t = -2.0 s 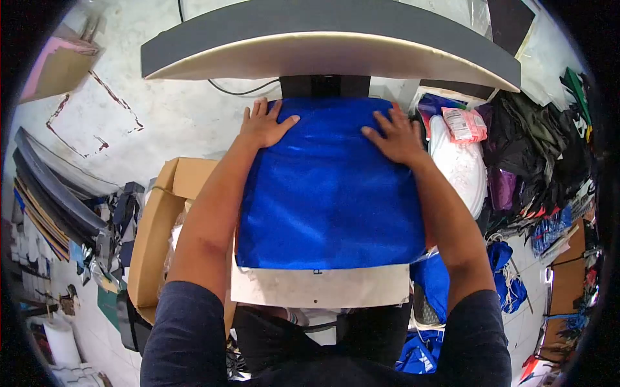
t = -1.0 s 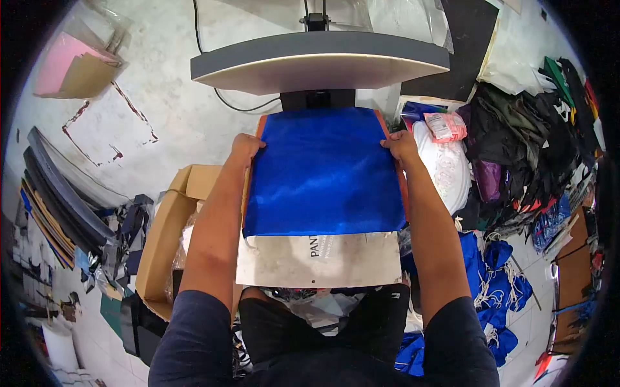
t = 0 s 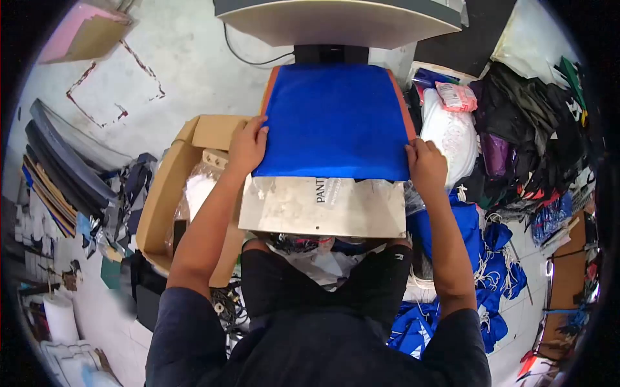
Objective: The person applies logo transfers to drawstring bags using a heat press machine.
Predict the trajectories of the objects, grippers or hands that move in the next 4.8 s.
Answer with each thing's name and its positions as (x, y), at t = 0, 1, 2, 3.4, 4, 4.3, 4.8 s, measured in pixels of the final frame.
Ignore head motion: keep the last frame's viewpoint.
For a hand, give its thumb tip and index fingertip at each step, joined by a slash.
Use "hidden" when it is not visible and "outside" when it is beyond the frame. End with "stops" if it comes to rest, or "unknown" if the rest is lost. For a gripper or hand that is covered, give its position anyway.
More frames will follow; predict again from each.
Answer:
large PNM logo transfer: hidden (204, 197) (178, 157) (340, 101) stops
left hand: (265, 133)/(259, 122) (206, 210)/(191, 211) (154, 156)/(159, 153) (303, 117)/(298, 103) (299, 119)/(296, 104) (298, 120)/(295, 106) unknown
right hand: (409, 148)/(414, 144) (378, 278)/(380, 275) (306, 216)/(308, 206) (379, 99)/(389, 97) (376, 121)/(378, 110) stops

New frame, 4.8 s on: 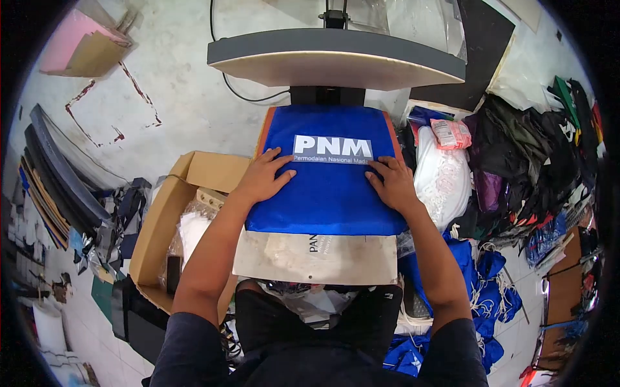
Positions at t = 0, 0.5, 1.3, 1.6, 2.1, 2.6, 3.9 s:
small logo transfer: hidden hidden hidden hidden (165, 256) (308, 261) (333, 204)
right hand: (370, 175)/(373, 163) (370, 175)/(373, 162) (400, 305)/(403, 300) (382, 317)/(383, 315) (345, 303)/(346, 298) (319, 265)/(320, 253) (354, 214)/(360, 204)

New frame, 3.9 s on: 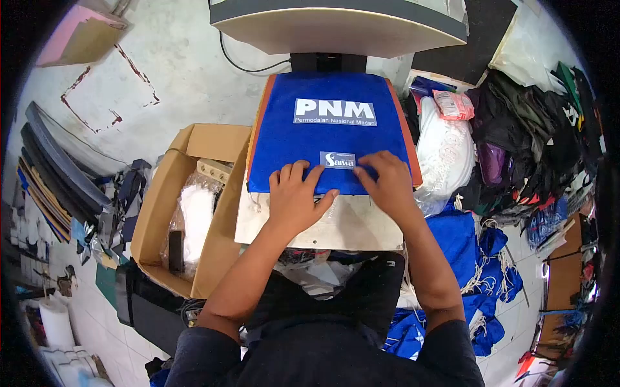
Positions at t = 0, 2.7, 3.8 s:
heat press lid with handle: (337, 24) (339, 113) (358, 121)
left hand: (333, 193)/(321, 168) (201, 178)/(205, 174) (391, 123)/(382, 114)
right hand: (360, 171)/(366, 161) (329, 68)/(340, 38) (333, 132)/(335, 119)

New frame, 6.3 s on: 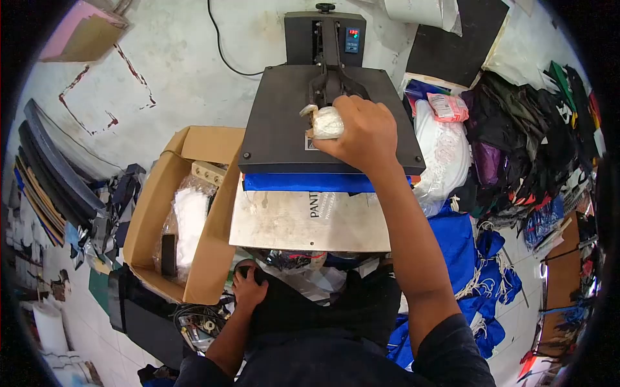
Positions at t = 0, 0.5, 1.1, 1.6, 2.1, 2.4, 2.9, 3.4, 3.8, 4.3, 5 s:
blue drawstring bag: (310, 183) (310, 183) (310, 183) (310, 183) (310, 183) (310, 183) (310, 183) (310, 183) (310, 183) (310, 183) (301, 128)
heat press lid with handle: (329, 120) (330, 119) (329, 114) (327, 115) (326, 114) (326, 114) (324, 119) (324, 124) (325, 126) (350, 94) (374, 24)
left hand: (266, 283)/(251, 267) (285, 273)/(284, 273) (240, 183)/(271, 169) (234, 175)/(248, 162) (239, 169)/(250, 162) (240, 169)/(249, 159) (227, 176)/(248, 160) (241, 168)/(256, 151) (245, 171)/(256, 153) (233, 167)/(254, 161) (243, 160)/(243, 157)
right hand: (318, 135)/(340, 118) (318, 134)/(340, 117) (313, 133)/(339, 118) (315, 134)/(339, 119) (314, 134)/(338, 118) (315, 136)/(338, 117) (316, 147)/(332, 110) (338, 144)/(332, 121) (355, 101)/(340, 87) outside unknown

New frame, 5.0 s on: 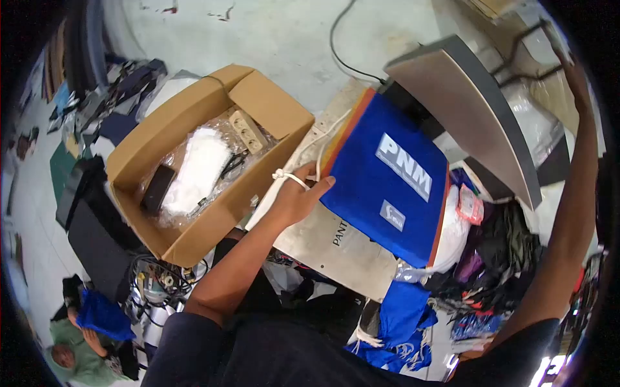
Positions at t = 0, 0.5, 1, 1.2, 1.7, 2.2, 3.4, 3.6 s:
blue drawstring bag: (389, 179) (410, 191) (436, 182) (431, 181) (433, 183) (432, 192) (451, 209) (443, 203)
large PNM logo transfer: (404, 165) (418, 176) (426, 171) (429, 169) (419, 166) (420, 167) (448, 184) (440, 185)
small logo transfer: (392, 215) (400, 219) (451, 196) hidden hidden hidden (438, 190) (428, 194)
left hand: (333, 180)/(324, 166) (390, 158)/(374, 128) (394, 173)/(388, 150) (381, 155)/(372, 126) (359, 93)/(359, 95) (385, 108)/(383, 103) (408, 127)/(410, 119) (412, 127)/(414, 120)

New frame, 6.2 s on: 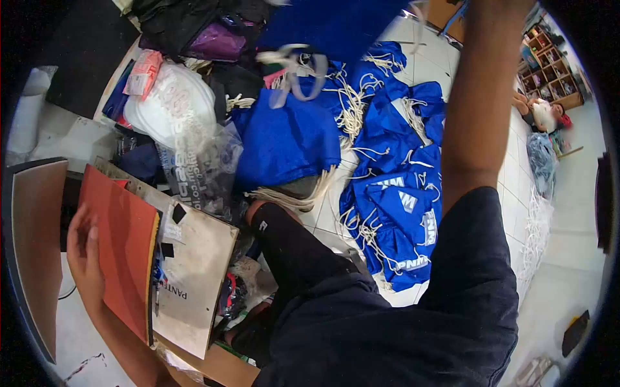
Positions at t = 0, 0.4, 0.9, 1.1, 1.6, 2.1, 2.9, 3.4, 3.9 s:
blue drawstring bag: (329, 27) (471, 120) (395, 201) (393, 196) stops
large PNM logo transfer: hidden (456, 105) (394, 196) stops
small logo transfer: hidden (486, 132) (387, 222) (386, 222) stops
blue drawstring bag: (288, 138) (288, 138) (288, 138) (288, 138) (287, 137) (296, 141) (304, 139) stops
left hand: (96, 237)/(90, 214) (181, 272)/(176, 252) (274, 284)/(272, 276) (272, 284)/(270, 277) (284, 248)/(282, 241) (310, 199)/(302, 185) (333, 186)/(323, 168) (328, 185)/(327, 169) (301, 153)/(304, 146)

